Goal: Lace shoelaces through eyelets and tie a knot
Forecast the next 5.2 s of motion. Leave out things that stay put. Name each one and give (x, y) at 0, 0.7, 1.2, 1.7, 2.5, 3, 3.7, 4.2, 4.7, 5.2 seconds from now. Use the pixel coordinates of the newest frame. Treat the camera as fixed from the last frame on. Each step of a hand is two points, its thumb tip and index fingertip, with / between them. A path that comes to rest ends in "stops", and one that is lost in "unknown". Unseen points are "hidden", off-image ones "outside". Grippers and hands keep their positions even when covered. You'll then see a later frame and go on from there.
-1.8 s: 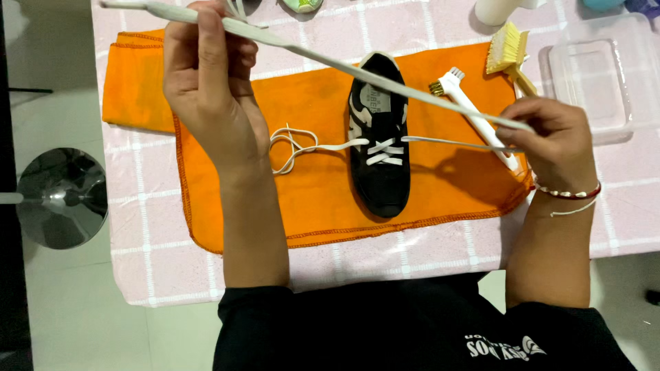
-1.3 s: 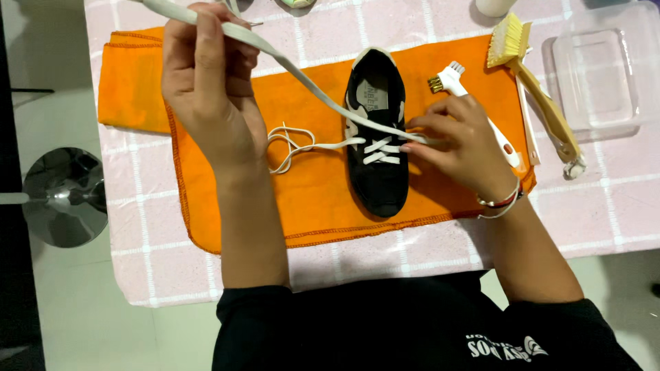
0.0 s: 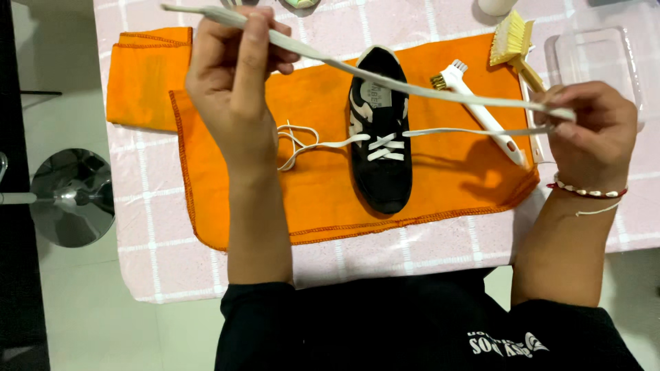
white shoelace: (397, 88) (428, 145) (408, 137) (376, 144) (373, 144) (370, 142) stops
left hand: (251, 23)/(260, 22) (432, 112)/(417, 117) (387, 124)/(383, 106) (356, 125)/(352, 113) (361, 130)/(350, 113) (342, 128)/(319, 109) (303, 104)/(311, 122) (341, 115)/(350, 121) (360, 122)/(359, 123) (353, 120)/(348, 127)
right hand: (565, 118)/(573, 96) (438, 99)/(432, 97) (539, 45)/(512, 39) (382, 129)/(384, 130) (378, 128)/(375, 128) (379, 128)/(370, 124) (377, 131)/(374, 129) stops

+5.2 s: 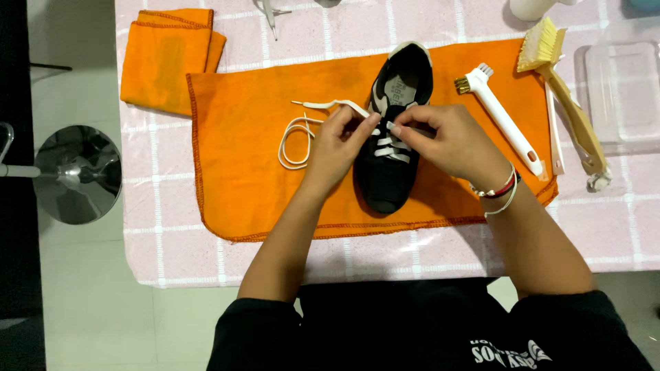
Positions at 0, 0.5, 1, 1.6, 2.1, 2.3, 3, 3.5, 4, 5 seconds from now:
black sneaker: (392, 129) (392, 129) (391, 129) (390, 128) (391, 129) (391, 128) (393, 129) (409, 126) (406, 114) (409, 126)
white shoelace: (386, 140) (384, 138) (382, 134) (383, 136) (377, 129) (382, 137) (377, 127) (405, 133) (389, 155) (425, 140)
left hand: (373, 119)/(367, 125) (354, 107)/(356, 118) (343, 99)/(348, 112) (375, 116)/(371, 118) (296, 92)/(310, 96) (367, 109)/(362, 114) (337, 95)/(335, 101) (394, 143)/(383, 116) (386, 168)/(382, 126) (341, 187)/(344, 187)
right hand: (398, 133)/(392, 131) (399, 130)/(394, 127) (401, 131)/(395, 129) (405, 130)/(398, 128) (401, 130)/(400, 126) (401, 132)/(402, 129) (407, 138)/(413, 135) (427, 140)/(427, 127) (386, 159)/(387, 135) (590, 66)/(580, 52)

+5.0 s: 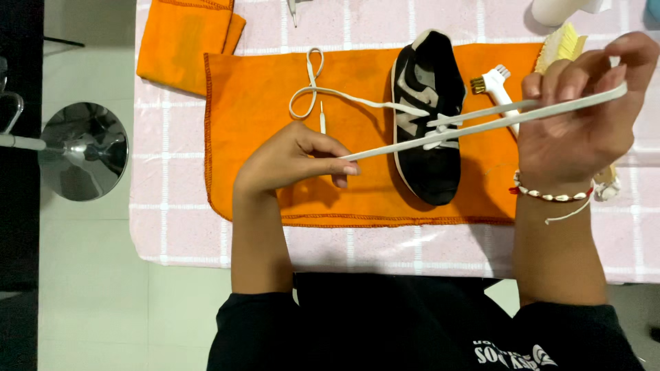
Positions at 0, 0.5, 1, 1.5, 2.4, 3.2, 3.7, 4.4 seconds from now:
white shoelace: (441, 134) (406, 121) (431, 133) (421, 150) (424, 132) (425, 135) (437, 135) (438, 134)
left hand: (354, 175)/(356, 176) (393, 145)/(394, 147) (363, 160)/(363, 165) (189, 170)/(218, 181) (396, 145)/(414, 120) (422, 104)/(420, 102) (435, 121)/(431, 119) (438, 115)/(435, 116)
right hand: (614, 70)/(605, 56) (431, 137)/(435, 79) (489, 102)/(473, 85) (466, 137)/(459, 146) (452, 111)/(444, 105) (459, 108)/(468, 108) (451, 118)/(448, 120) (455, 121)/(445, 116)

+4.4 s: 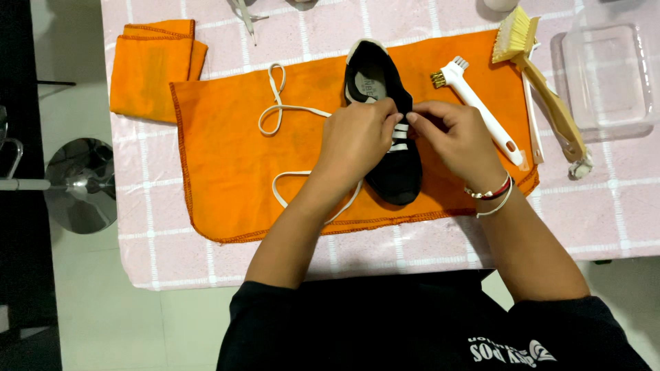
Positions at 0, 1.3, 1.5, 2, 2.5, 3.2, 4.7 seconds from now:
black sneaker: (392, 122) (388, 123) (388, 123) (389, 124) (384, 124) (376, 126) (370, 133)
white shoelace: (398, 132) (394, 132) (396, 127) (393, 130) (390, 126) (380, 128) (373, 143)
left hand: (394, 113)/(393, 114) (388, 119)/(389, 113) (391, 120)/(385, 120) (391, 121)/(389, 123) (379, 111)/(361, 133) (362, 118)/(350, 130) (376, 134)/(374, 133)
right hand: (413, 117)/(404, 113) (434, 88)/(433, 88) (470, 60)/(468, 63) (423, 98)/(421, 83) (506, 38)/(505, 36) (461, 75)/(467, 72) (404, 97)/(401, 80)

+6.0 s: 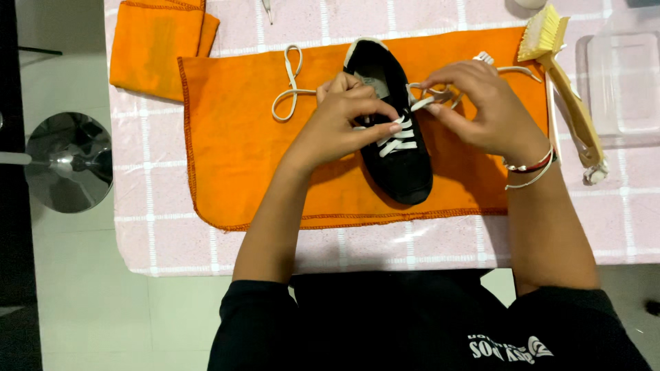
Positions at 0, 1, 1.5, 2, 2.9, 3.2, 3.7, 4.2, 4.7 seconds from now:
black sneaker: (392, 124) (389, 123) (393, 126) (392, 126) (395, 123) (395, 125) (405, 146) (397, 128) (397, 128)
white shoelace: (398, 132) (395, 134) (399, 140) (396, 133) (400, 125) (405, 127) (429, 117) (409, 101) (423, 108)
left hand: (399, 132)/(399, 125) (394, 127)/(388, 115) (402, 133)/(388, 131) (386, 139)/(368, 140) (405, 151)/(404, 116) (402, 133)/(391, 135) (438, 123)/(437, 113) (347, 91)/(353, 86) (405, 123)/(412, 103)
right hand: (430, 104)/(426, 82) (409, 110)/(404, 104) (407, 108)/(402, 80) (412, 106)/(415, 84) (450, 91)/(446, 88) (471, 88)/(474, 85) (446, 130)/(439, 117) (507, 94)/(502, 85) (455, 117)/(447, 107)

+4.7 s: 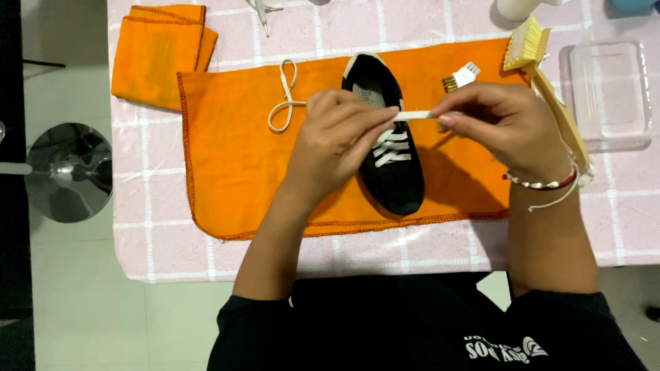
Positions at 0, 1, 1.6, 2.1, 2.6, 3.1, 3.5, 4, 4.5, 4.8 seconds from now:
white shoelace: (410, 116) (421, 137) (447, 146) (397, 158) (397, 149) (381, 152) stops
left hand: (394, 131)/(399, 112) (406, 140)/(412, 134) (441, 152)/(433, 150) (487, 223)/(500, 208) (389, 125)/(390, 109) (358, 133)/(370, 116) (366, 133)/(369, 94) (362, 129)/(360, 88) (363, 127)/(364, 86) (364, 129)/(359, 84)
right hand: (442, 125)/(435, 116) (434, 141)/(427, 137) (503, 74)/(492, 72) outside/(600, 1) (394, 117)/(389, 113) (382, 123)/(378, 125) (378, 122)/(374, 125) (380, 120)/(374, 125) (376, 124)/(373, 127) (382, 123)/(376, 121)

